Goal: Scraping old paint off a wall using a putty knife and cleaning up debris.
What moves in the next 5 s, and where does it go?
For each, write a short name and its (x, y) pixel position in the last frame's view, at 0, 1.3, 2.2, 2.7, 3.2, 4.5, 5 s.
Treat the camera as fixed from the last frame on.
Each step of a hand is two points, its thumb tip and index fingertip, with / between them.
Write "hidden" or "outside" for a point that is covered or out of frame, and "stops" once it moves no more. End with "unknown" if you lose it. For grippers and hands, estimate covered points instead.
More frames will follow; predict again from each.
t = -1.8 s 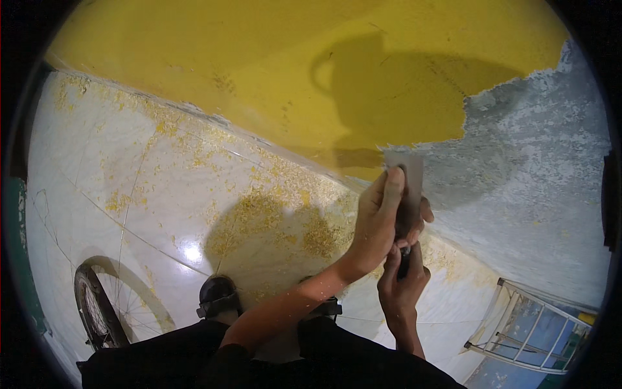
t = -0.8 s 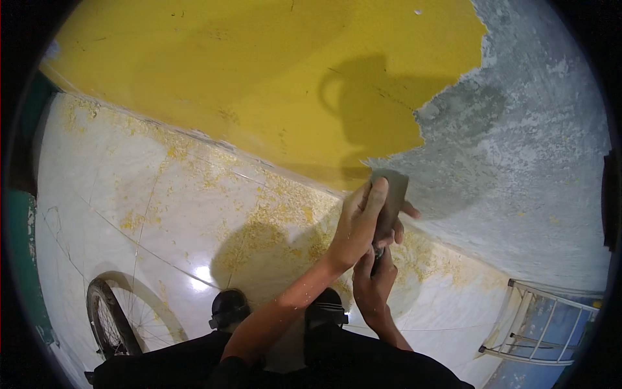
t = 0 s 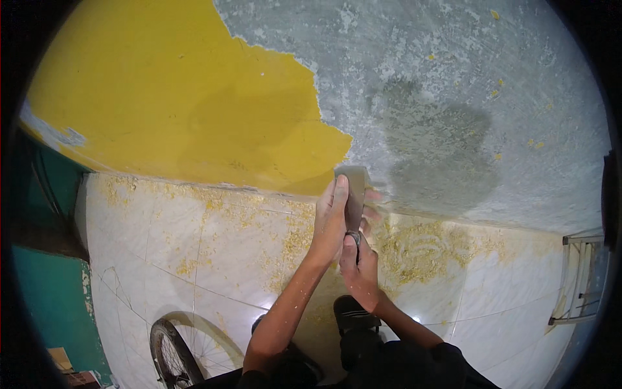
metal putty knife with black handle: (354, 212) (362, 216) (355, 211) (364, 207) (370, 216) (372, 215) (376, 207)
left hand: (340, 175)/(360, 185) (342, 184)/(364, 197) (341, 181)/(365, 193) (345, 171)/(372, 186) (354, 177)/(377, 191) (353, 178)/(379, 192) (356, 161)/(385, 180)
right hand: (350, 238)/(344, 245) (352, 243)/(350, 239) (351, 241)/(348, 235) (356, 237)/(350, 249) (359, 242)/(352, 256) (364, 244)/(352, 256) (363, 236)/(354, 250)

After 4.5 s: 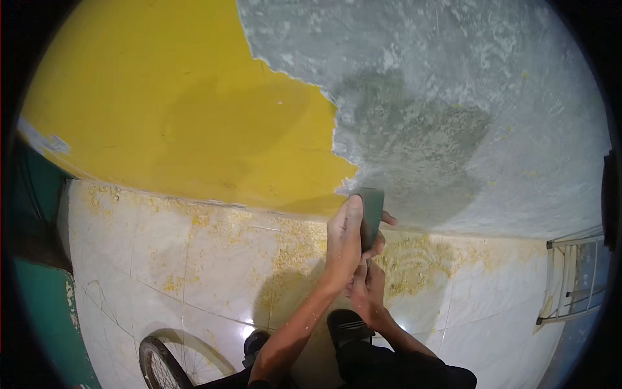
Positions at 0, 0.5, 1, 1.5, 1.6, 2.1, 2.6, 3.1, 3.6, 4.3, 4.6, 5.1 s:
metal putty knife with black handle: (369, 230) (375, 223) (379, 221) (378, 205) (375, 215) (378, 211) (376, 218) (378, 215) (382, 216) (382, 183) stops
left hand: (355, 195)/(378, 207) (361, 179)/(386, 196) (366, 174)/(392, 194) (363, 163)/(391, 186) (366, 171)/(392, 190) (361, 165)/(391, 183) (357, 176)/(385, 189) (357, 173)/(388, 189) (360, 169)/(396, 193) (354, 147)/(395, 176) (348, 141)/(388, 167) (358, 122)/(398, 145)
right hand: (359, 258)/(347, 270) (360, 250)/(350, 264) (367, 246)/(355, 267) (363, 243)/(354, 259) (365, 251)/(357, 265) (375, 246)/(364, 263) (369, 249)/(359, 266) (369, 250)/(359, 264) (372, 249)/(366, 259) (375, 233)/(367, 249) (370, 237)/(357, 255) (370, 235)/(354, 260)

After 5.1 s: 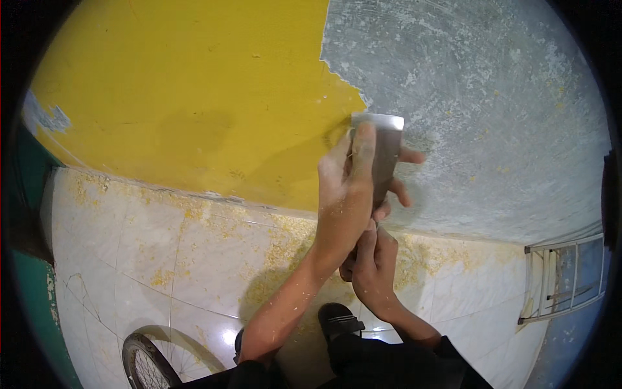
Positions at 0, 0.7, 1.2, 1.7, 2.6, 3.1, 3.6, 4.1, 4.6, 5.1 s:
metal putty knife with black handle: (382, 180) (380, 174) (385, 189) (364, 270) (364, 226) (378, 228) (387, 227) (366, 224) (362, 222) (368, 220)
left hand: (367, 129)/(393, 150) (373, 130)/(397, 148) (372, 122)/(398, 143) (313, 170)/(301, 143) (344, 203)/(366, 218) (352, 208)/(377, 220) (361, 210)/(385, 222) (343, 206)/(367, 215) (335, 202)/(365, 213) (340, 204)/(371, 215)
right hand: (367, 227)/(352, 251) (371, 220)/(356, 248) (372, 214)/(360, 236) (368, 292)/(371, 299) (369, 254)/(375, 248) (379, 257)/(381, 249) (392, 255)/(393, 252) (376, 250)/(383, 251) (374, 251)/(379, 252) (380, 248)/(385, 249)

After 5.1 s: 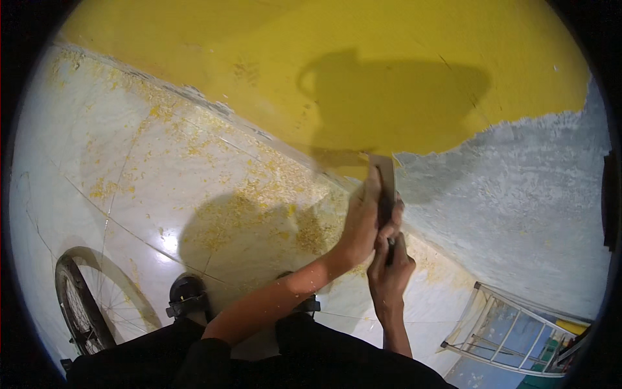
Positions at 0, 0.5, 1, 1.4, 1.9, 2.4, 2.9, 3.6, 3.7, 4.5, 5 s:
metal putty knife with black handle: (386, 204) (403, 221) (382, 211) (366, 203) (356, 209) (359, 207) (357, 205) (383, 210) (383, 209) (449, 210) (390, 205)
left hand: (370, 173)/(396, 203) (387, 187)/(410, 214) (373, 180)/(388, 204) (373, 173)/(378, 201) (361, 182)/(368, 205) (371, 181)/(372, 205) (365, 178)/(365, 206) (387, 185)/(388, 210) (388, 183)/(391, 208) (476, 200)/(469, 205) (393, 180)/(397, 212)
right hand: (381, 239)/(385, 242) (394, 251)/(395, 251) (369, 243)/(374, 245) (346, 226)/(345, 218) (336, 236)/(331, 233) (339, 231)/(336, 224) (334, 229)/(328, 226) (350, 238)/(333, 244) (358, 239)/(336, 245) (353, 227)/(351, 223) (370, 233)/(353, 238)

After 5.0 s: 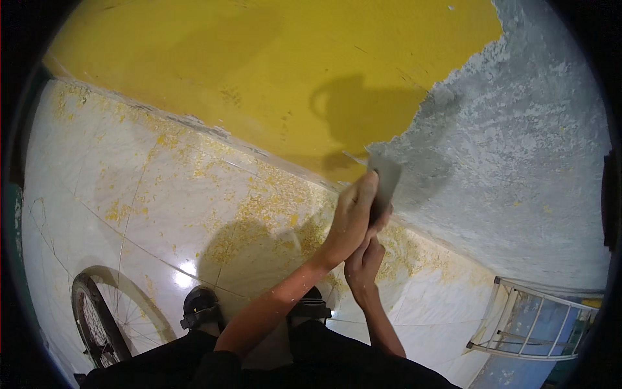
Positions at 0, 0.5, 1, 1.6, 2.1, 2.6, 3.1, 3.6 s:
left hand: (374, 173)/(386, 204) (373, 179)/(390, 208) (375, 176)/(389, 207) (373, 170)/(392, 203) (370, 170)/(387, 197) (371, 169)/(391, 197) (364, 164)/(384, 193) (368, 169)/(385, 196)
right hand: (368, 230)/(354, 239) (372, 241)/(363, 250) (374, 241)/(362, 253) (377, 238)/(368, 253) (378, 237)/(371, 251) (378, 238)/(372, 244) (371, 236)/(365, 240) (379, 236)/(374, 241)

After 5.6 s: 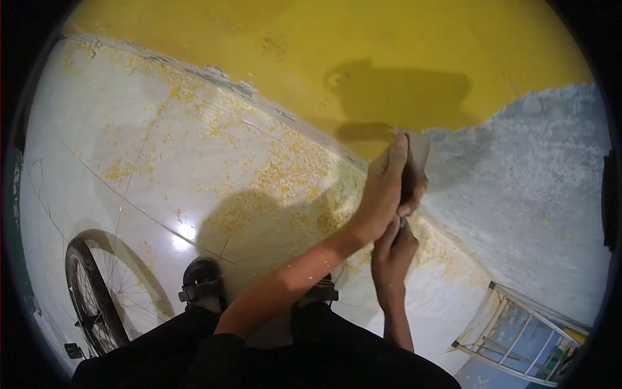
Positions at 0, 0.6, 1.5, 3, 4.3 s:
metal putty knife with black handle: (409, 183) (364, 182) (386, 204) (401, 189) (390, 175)
left hand: (407, 150)/(418, 181) (357, 142)/(367, 147) (392, 176)/(405, 184) (409, 150)/(417, 189) (386, 134)/(401, 174)
right hand: (401, 221)/(388, 231) (364, 211)/(357, 226) (367, 235)/(364, 235) (381, 224)/(388, 215) (378, 214)/(384, 204)

